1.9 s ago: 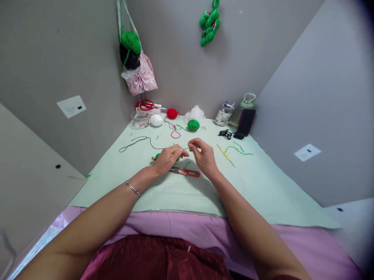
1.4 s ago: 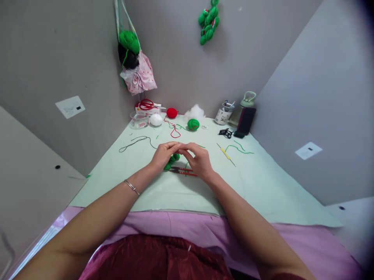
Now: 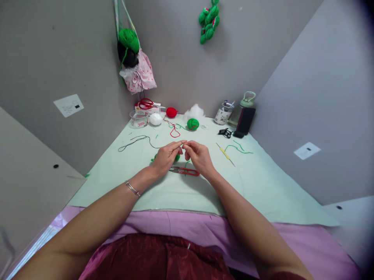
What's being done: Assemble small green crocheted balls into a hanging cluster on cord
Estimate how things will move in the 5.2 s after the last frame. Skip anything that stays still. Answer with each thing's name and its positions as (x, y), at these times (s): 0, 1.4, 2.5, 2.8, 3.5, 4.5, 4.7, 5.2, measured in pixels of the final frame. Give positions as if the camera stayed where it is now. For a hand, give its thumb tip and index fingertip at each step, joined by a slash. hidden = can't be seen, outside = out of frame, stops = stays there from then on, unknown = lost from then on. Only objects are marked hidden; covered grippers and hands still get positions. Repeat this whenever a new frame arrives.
left hand: (179, 148)/(187, 141) (178, 149)/(187, 145) (178, 151)/(186, 147) (183, 149)/(187, 149) (184, 147)/(186, 150) (290, 260)/(277, 237) outside/(304, 262) outside/(291, 271)
right hand: (185, 147)/(184, 152) (185, 146)/(185, 151) (185, 149)/(186, 153) (185, 148)/(185, 152) (191, 139)/(190, 145) (187, 146)/(186, 149) (185, 147)/(185, 151) (185, 146)/(183, 150)

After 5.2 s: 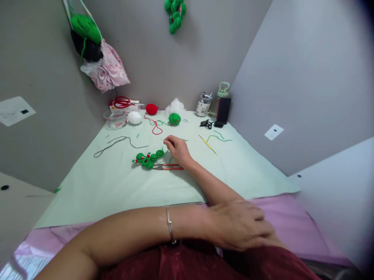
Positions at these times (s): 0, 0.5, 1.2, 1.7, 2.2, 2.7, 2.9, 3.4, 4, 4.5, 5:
left hand: (279, 252)/(266, 238) (170, 132)/(168, 140) (164, 134)/(165, 137) (166, 139)/(172, 133) (166, 139)/(172, 132) (165, 140)/(171, 133) stops
right hand: (166, 142)/(165, 146) (173, 133)/(173, 138) (167, 137)/(165, 139) (167, 137)/(167, 141) (168, 137)/(168, 142) (168, 136)/(169, 142) (167, 137)/(169, 144) (170, 135)/(172, 140) (168, 137)/(169, 142) stops

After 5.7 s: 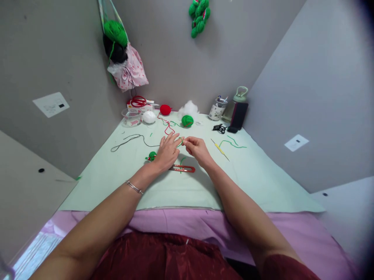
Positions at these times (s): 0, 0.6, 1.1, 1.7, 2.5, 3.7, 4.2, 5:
left hand: (174, 149)/(183, 140) (173, 149)/(182, 142) (173, 150)/(182, 144) (175, 143)/(177, 143) (176, 141)/(175, 143) (173, 138)/(171, 138) (180, 146)/(178, 137) (177, 136)/(179, 139)
right hand: (182, 142)/(183, 146) (181, 143)/(183, 148) (181, 145)/(183, 148) (180, 142)/(180, 146) (178, 144)/(177, 147) (181, 142)/(180, 143) (180, 140)/(181, 142) (184, 136)/(185, 138)

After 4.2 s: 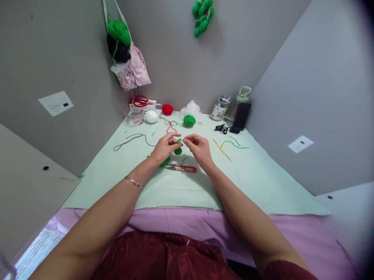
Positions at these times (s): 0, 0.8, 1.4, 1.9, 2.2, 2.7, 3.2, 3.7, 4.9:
cluster of green crocheted balls with red trim: (164, 162) (164, 162) (162, 160) (163, 150) (166, 151) (170, 153) (170, 146) (172, 148) (172, 149)
small green crocheted ball with yarn tail: (178, 151) (178, 154) (177, 156) (182, 160) stops
left hand: (183, 146)/(181, 137) (180, 136)/(182, 139) (167, 159)/(166, 152) (173, 140)/(169, 143) (174, 131)/(175, 144) (177, 133)/(180, 149) (175, 133)/(173, 137) (177, 143)/(174, 140) (177, 147)/(178, 139)

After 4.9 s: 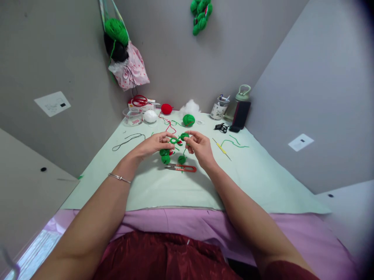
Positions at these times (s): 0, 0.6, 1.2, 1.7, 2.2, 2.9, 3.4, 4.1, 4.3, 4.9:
left hand: (176, 146)/(177, 139) (175, 139)/(176, 134) (175, 141)/(175, 134) (175, 139)/(175, 131) (174, 138)/(175, 132) (174, 139)/(173, 132) (175, 138)/(175, 133) stops
right hand: (185, 137)/(185, 134) (185, 137)/(186, 133) (185, 137)/(186, 133) (181, 140)/(183, 137) (184, 136)/(186, 136) (190, 136)/(192, 137) (188, 137)/(187, 135) (186, 138)/(187, 137) (185, 138)/(187, 139) (182, 139)/(184, 141)

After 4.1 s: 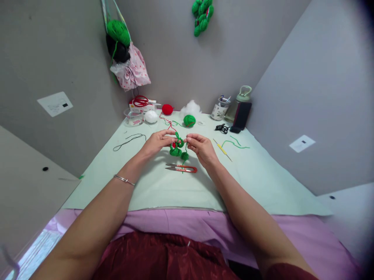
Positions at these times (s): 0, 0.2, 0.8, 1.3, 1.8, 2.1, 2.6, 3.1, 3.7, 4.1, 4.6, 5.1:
cluster of green crocheted balls with red trim: (176, 145) (177, 146) (177, 146) (177, 146) (177, 146) (177, 146) (177, 148) (179, 149) (178, 149) (178, 156) (176, 154) (174, 156)
left hand: (177, 140)/(177, 134) (177, 140)/(177, 134) (178, 140)/(178, 135) (178, 141)/(178, 135) (178, 141)/(179, 135) (178, 141)/(178, 135) (179, 142)/(179, 136) (180, 142)/(179, 137) (181, 141)/(178, 138) (185, 149)/(182, 144) (183, 146)/(176, 141) (183, 147)/(175, 141)
right hand: (187, 139)/(188, 138) (187, 139)/(188, 139) (183, 140)/(185, 141) (187, 137)/(189, 139) (183, 140)/(185, 142) (184, 141)/(185, 142) (184, 142)/(185, 144) (181, 143)/(183, 145) (182, 141)/(182, 149) (185, 138)/(182, 140) (181, 144)/(176, 143) (182, 146)/(178, 146)

